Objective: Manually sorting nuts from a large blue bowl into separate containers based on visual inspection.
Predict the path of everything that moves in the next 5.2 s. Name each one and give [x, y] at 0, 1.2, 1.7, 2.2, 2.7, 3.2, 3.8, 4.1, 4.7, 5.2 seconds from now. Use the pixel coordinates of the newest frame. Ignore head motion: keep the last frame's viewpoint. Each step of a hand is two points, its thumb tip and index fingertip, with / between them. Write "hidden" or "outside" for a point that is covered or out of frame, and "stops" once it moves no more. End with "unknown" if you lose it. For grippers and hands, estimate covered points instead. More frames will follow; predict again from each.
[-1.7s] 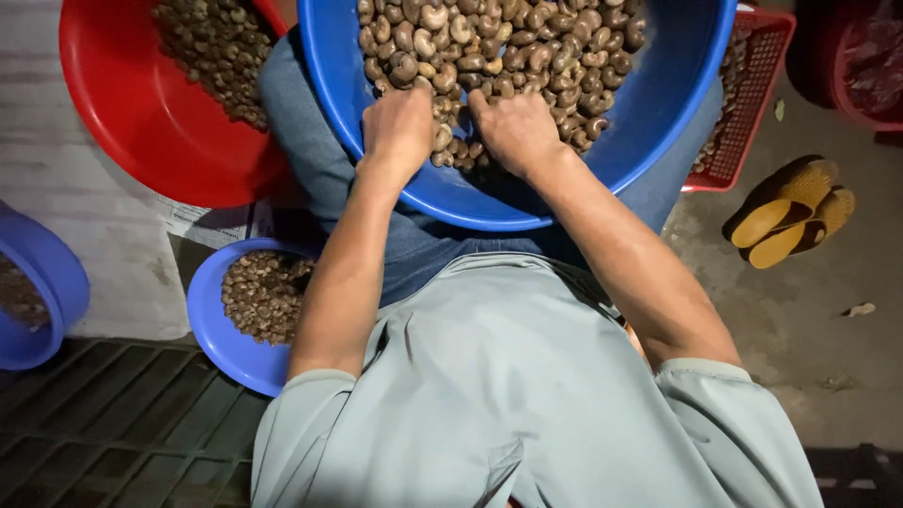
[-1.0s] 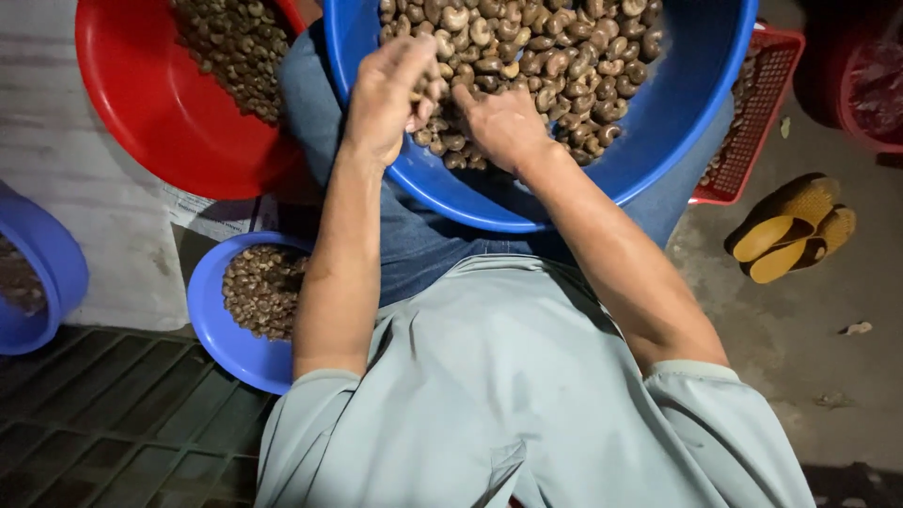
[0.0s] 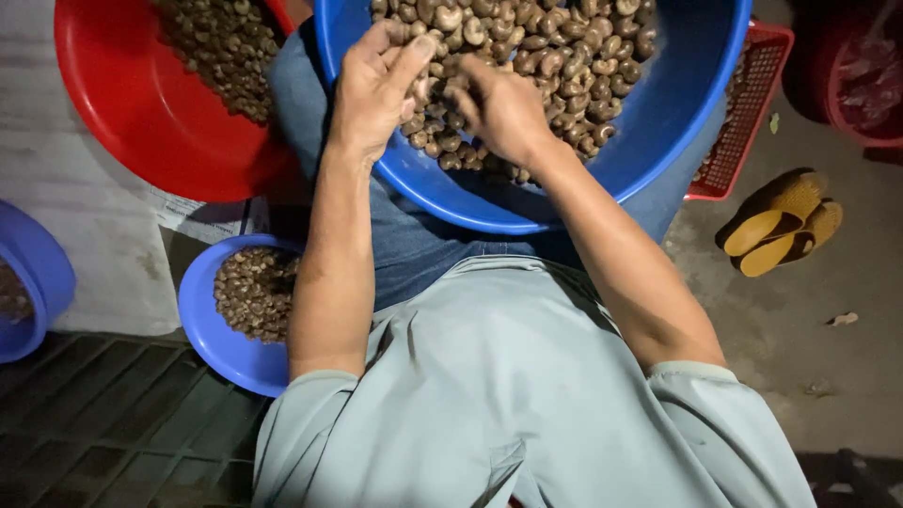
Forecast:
handful of cashew nuts: hidden hidden hidden hidden hidden [437, 123] [424, 118] [552, 102] [719, 180] hidden
left hand: [429, 47]/[429, 39] [438, 68]/[443, 57] [441, 75]/[439, 68] [435, 92]/[431, 86] [439, 84]/[426, 62] [445, 102]/[445, 83] [449, 115]/[440, 80] [420, 97]/[416, 69] [428, 115]/[434, 98] [442, 115]/[446, 99]
right hand: [457, 94]/[456, 77] [515, 33]/[522, 59] [507, 79]/[514, 73] [500, 86]/[508, 80] [473, 95]/[467, 97] [450, 56]/[418, 92] [439, 63]/[408, 89] [590, 41]/[532, 59] [757, 180]/[739, 161] [769, 126]/[796, 100]

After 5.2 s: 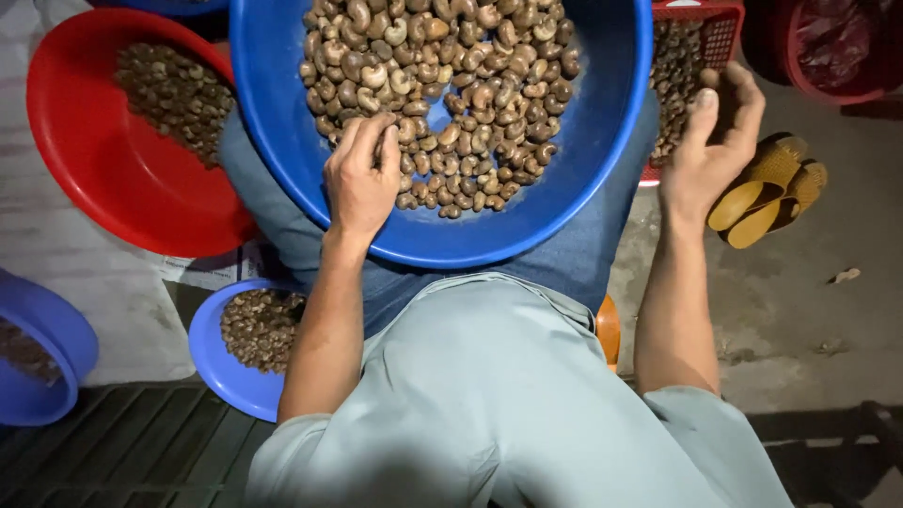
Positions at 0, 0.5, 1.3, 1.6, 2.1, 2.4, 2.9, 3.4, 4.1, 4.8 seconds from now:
left hand: [391, 134]/[391, 118] [406, 145]/[406, 131] [439, 135]/[440, 123] [445, 117]/[449, 116] [464, 147]/[468, 128] [448, 114]/[442, 100] [457, 122]/[457, 128] [467, 153]/[471, 148] [471, 153]/[481, 133] [470, 163]/[474, 140]
right hand: [707, 94]/[729, 64] [531, 123]/[532, 112] [560, 112]/[560, 104] [551, 124]/[553, 114] [525, 130]/[519, 116] [532, 70]/[522, 101] [499, 142]/[499, 119] [605, 60]/[572, 47] [505, 145]/[511, 142] [516, 131]/[520, 131]

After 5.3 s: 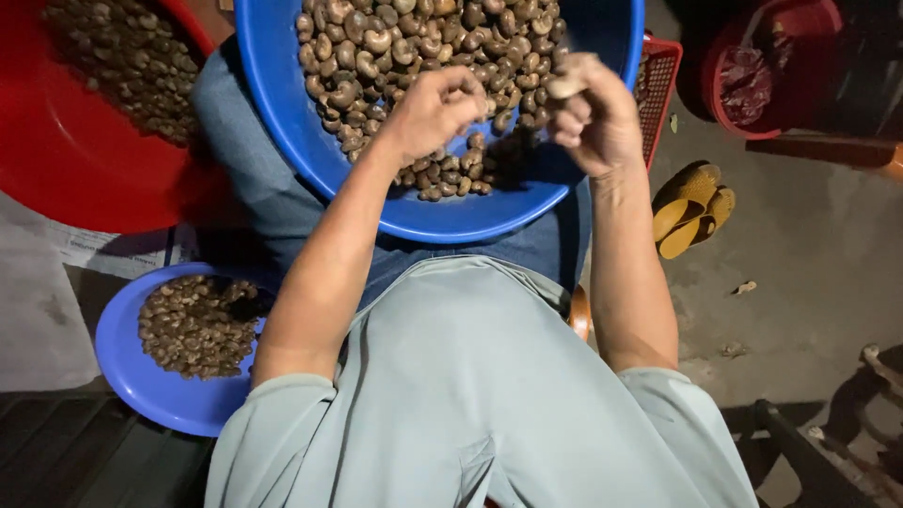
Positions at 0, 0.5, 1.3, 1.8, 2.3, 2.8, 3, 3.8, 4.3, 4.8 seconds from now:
left hand: [483, 112]/[480, 110] [484, 138]/[482, 139] [452, 124]/[457, 126] [448, 119]/[455, 117] [440, 115]/[455, 93] [439, 89]/[441, 79] [438, 98]/[442, 83] [418, 69]/[415, 58] [413, 77]/[405, 65] [389, 29]/[383, 34]
right hand: [588, 65]/[563, 67] [581, 49]/[564, 54] [534, 95]/[548, 51] [508, 99]/[515, 76] [535, 85]/[538, 84] [528, 53]/[533, 87] [496, 92]/[496, 60] [492, 89]/[480, 58] [463, 82]/[468, 62] [430, 75]/[429, 48]

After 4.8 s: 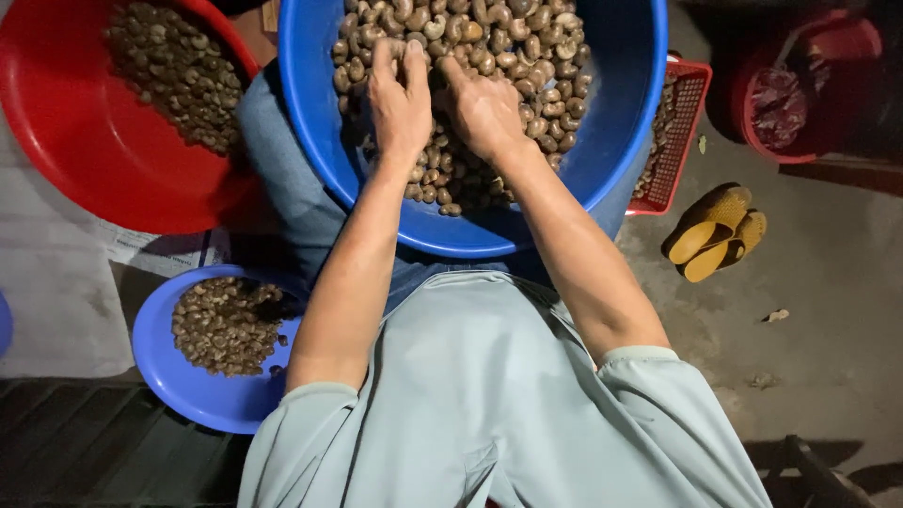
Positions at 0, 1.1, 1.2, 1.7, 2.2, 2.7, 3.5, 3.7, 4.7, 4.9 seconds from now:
handful of cashew nuts: hidden hidden hidden hidden [538, 81] [524, 90] [504, 105] [538, 87] hidden hidden
left hand: [415, 50]/[409, 54] [464, 101]/[453, 74] [457, 100]/[450, 82] [475, 109]/[469, 78] [456, 67]/[453, 41] [475, 101]/[474, 82] [403, 63]/[400, 55] [410, 101]/[401, 74] [359, 26]/[390, 26] [368, 32]/[392, 30]
right hand: [453, 92]/[453, 66] [521, 50]/[526, 83] [488, 81]/[511, 45] [521, 46]/[515, 49] [568, 28]/[549, 57] [512, 54]/[511, 78] [494, 47]/[489, 56] [562, 44]/[526, 37] [427, 117]/[428, 98] [425, 124]/[431, 119]

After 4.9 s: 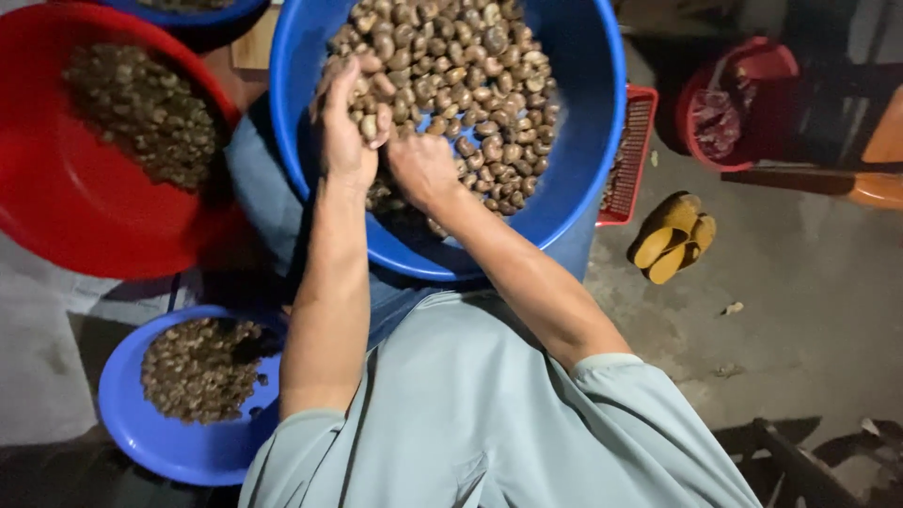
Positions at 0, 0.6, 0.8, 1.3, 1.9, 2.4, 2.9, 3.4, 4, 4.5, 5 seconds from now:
handful of cashew nuts: hidden [420, 167] [415, 168] [422, 131] [649, 188] [623, 184] hidden hidden hidden hidden hidden
left hand: [349, 68]/[371, 66] [424, 105]/[427, 109] [444, 135]/[440, 134] [433, 135]/[421, 78] [418, 121]/[419, 97] [419, 116]/[421, 97] [392, 144]/[393, 125] [356, 138]/[371, 129] [359, 157]/[363, 153] [395, 145]/[404, 138] [374, 134]/[383, 123]
right hand: [402, 150]/[407, 145] [412, 126]/[399, 140] [402, 103]/[386, 122] [447, 82]/[405, 88] [682, 172]/[667, 157] [643, 163]/[650, 153] [495, 179]/[481, 145] [458, 204]/[451, 177] [466, 202]/[459, 170] [464, 194]/[454, 167] [424, 216]/[413, 202]

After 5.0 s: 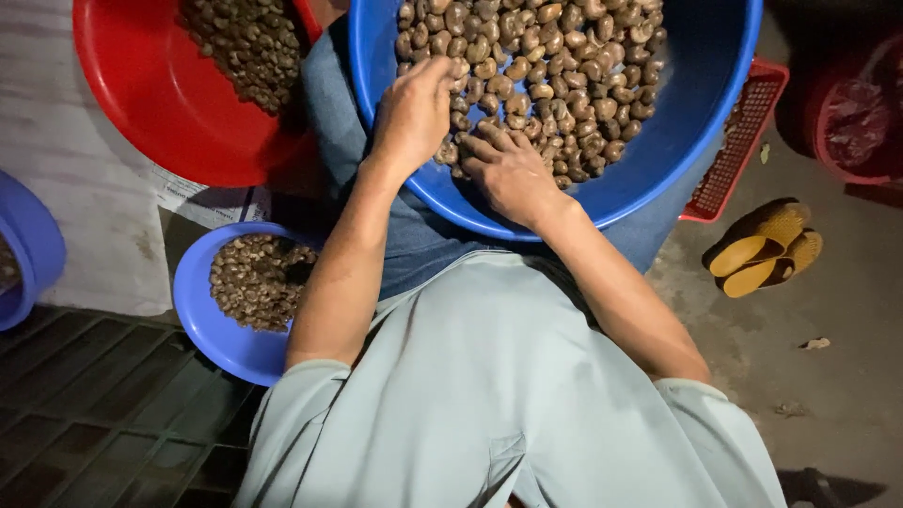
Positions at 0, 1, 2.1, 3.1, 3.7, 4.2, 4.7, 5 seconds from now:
handful of cashew nuts: hidden hidden hidden [431, 77] [431, 64] [431, 51] hidden hidden
left hand: [443, 84]/[454, 73] [405, 59]/[399, 23] [435, 77]/[452, 46] [436, 47]/[449, 48] [452, 76]/[453, 75] [425, 41]/[436, 28] [434, 83]/[439, 51] [451, 119]/[447, 118]
right hand: [482, 179]/[472, 164] [472, 154]/[455, 134] [476, 180]/[465, 144] [511, 75]/[530, 49] [527, 54]/[510, 51] [513, 56]/[512, 51] [505, 96]/[503, 65] [518, 92]/[518, 80]

